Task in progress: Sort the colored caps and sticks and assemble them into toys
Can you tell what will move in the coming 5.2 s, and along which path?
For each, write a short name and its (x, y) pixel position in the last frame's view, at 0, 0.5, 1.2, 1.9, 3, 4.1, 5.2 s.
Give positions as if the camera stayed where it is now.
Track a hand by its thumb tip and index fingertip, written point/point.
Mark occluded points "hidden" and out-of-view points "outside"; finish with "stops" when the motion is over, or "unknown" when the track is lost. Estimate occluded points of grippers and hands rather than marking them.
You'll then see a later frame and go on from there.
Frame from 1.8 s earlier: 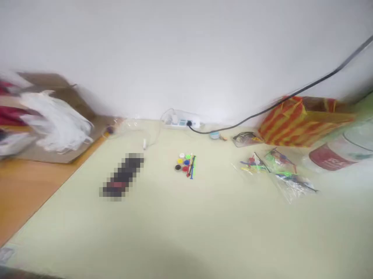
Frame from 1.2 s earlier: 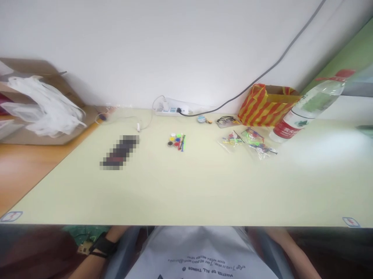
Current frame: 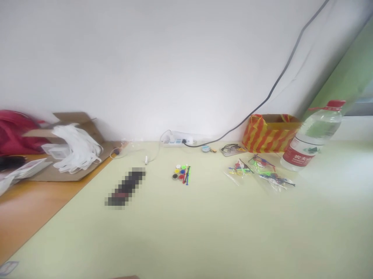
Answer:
red round cap: (181, 177) (181, 177) (180, 179) (203, 197) (206, 198) (206, 198) (214, 199)
red plastic stick: (185, 177) (185, 177) (185, 177) (185, 177) (185, 179) (206, 194) (215, 198)

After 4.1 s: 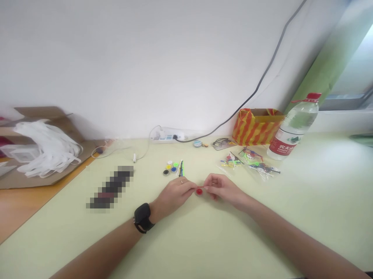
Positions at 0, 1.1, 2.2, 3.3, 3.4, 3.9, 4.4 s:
red round cap: (199, 191) (207, 191) (203, 188) stops
red plastic stick: (199, 187) (207, 191) (205, 186) (202, 189) stops
left hand: (195, 188)/(198, 192) (210, 195)/(211, 193) (202, 191)/(203, 192) (185, 170)/(186, 168) (178, 164)/(179, 163) (169, 166)/(166, 167) (174, 170)/(176, 169)
right hand: (202, 189)/(207, 189) (215, 194)/(218, 194) (210, 187)/(208, 189) (232, 161)/(240, 182) (229, 162)/(233, 179) (224, 167)/(226, 178) (223, 168)/(225, 179)

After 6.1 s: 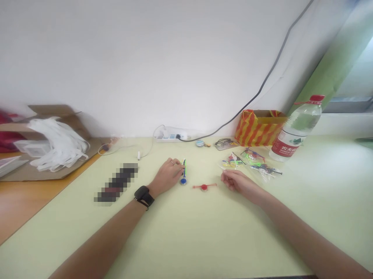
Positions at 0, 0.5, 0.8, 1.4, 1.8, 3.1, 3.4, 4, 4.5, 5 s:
red round cap: (204, 187) (204, 187) (204, 187) (204, 187) (204, 187) hidden (219, 171) stops
red plastic stick: (204, 186) (204, 186) (204, 186) (204, 186) (203, 188) (220, 170) stops
blue round cap: (183, 181) (183, 181) (183, 181) (183, 181) (183, 181) (202, 189) (204, 189) stops
blue plastic stick: (184, 170) (184, 170) (183, 172) (182, 168) (178, 165) (206, 182) (202, 187) (202, 189) stops
left hand: (182, 170)/(186, 170) (182, 171)/(185, 172) (182, 169)/(184, 172) (181, 166)/(183, 168) (180, 166)/(178, 168) (203, 188)/(204, 190) (203, 190)/(207, 189) (203, 190)/(206, 191) (205, 195)/(208, 191) (205, 195)/(208, 191)
right hand: (222, 170)/(223, 182) (221, 171)/(223, 182) (221, 170)/(223, 183) (219, 174)/(222, 184) (211, 195)/(205, 188) (212, 189)/(209, 178) (211, 187)/(210, 190) (213, 193)/(207, 194) (212, 188)/(209, 190) (211, 188)/(211, 188)

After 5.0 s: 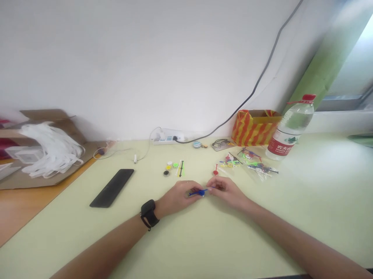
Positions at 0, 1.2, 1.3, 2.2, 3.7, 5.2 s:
left hand: (202, 197)/(205, 193) (202, 195)/(205, 193) (202, 196)/(206, 194) (202, 195)/(205, 188) (189, 180)/(193, 181) (171, 167)/(175, 164)
right hand: (208, 190)/(208, 189) (207, 189)/(207, 191) (207, 190)/(207, 193) (211, 190)/(208, 184) (212, 190)/(224, 199) (217, 181)/(230, 190)

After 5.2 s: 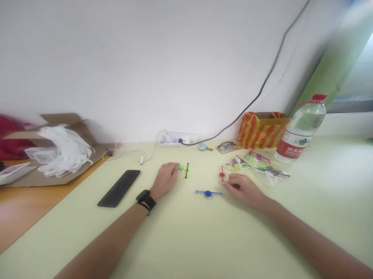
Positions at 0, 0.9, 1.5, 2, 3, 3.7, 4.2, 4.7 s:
red round cap: (222, 175) (222, 175) (220, 174) hidden hidden hidden hidden (215, 165)
red plastic stick: (223, 174) (222, 174) (219, 173) (214, 164) stops
blue round cap: (208, 194) (208, 194) (208, 194) (208, 194) (218, 189) stops
blue plastic stick: (209, 193) (209, 193) (209, 193) (209, 193) (215, 185) (217, 189) (215, 186) (213, 188)
left hand: (177, 168)/(181, 166) (191, 184)/(192, 183) (192, 177)/(193, 183) (192, 176)/(192, 183) (192, 176)/(191, 181) (182, 172)/(186, 168) (181, 172)/(186, 171) (182, 172)/(184, 173)
right hand: (224, 183)/(238, 192) (225, 184)/(221, 179) (224, 187)/(218, 181) (218, 194)/(210, 185) (221, 189)/(216, 186) (222, 188)/(219, 189) (222, 189)/(215, 181) (222, 194)/(220, 195)

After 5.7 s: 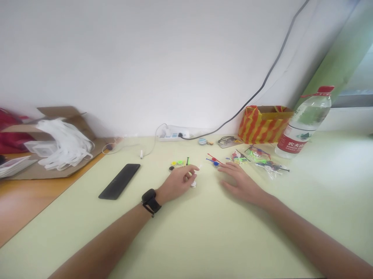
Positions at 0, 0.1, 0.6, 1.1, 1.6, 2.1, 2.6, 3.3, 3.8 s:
white round cap: (194, 184) (195, 185) (200, 189) (207, 185) stops
white plastic stick: (194, 170) (196, 174) (199, 180) (205, 182) (206, 182) (207, 182) (209, 182) stops
left hand: (195, 175)/(199, 172) (199, 177)/(201, 174) (200, 192)/(209, 178) (205, 189)/(210, 185) (208, 188)/(210, 182) (207, 187)/(208, 185) (208, 187)/(210, 188) (207, 187)/(207, 187) (209, 192)/(207, 188)
right hand: (223, 182)/(218, 171) (223, 183)/(216, 171) (218, 186)/(212, 184) (217, 190)/(210, 184) (219, 189)/(211, 188) (219, 190)/(211, 188) (219, 189)/(216, 191) (218, 186)/(215, 191) (217, 187)/(220, 195)

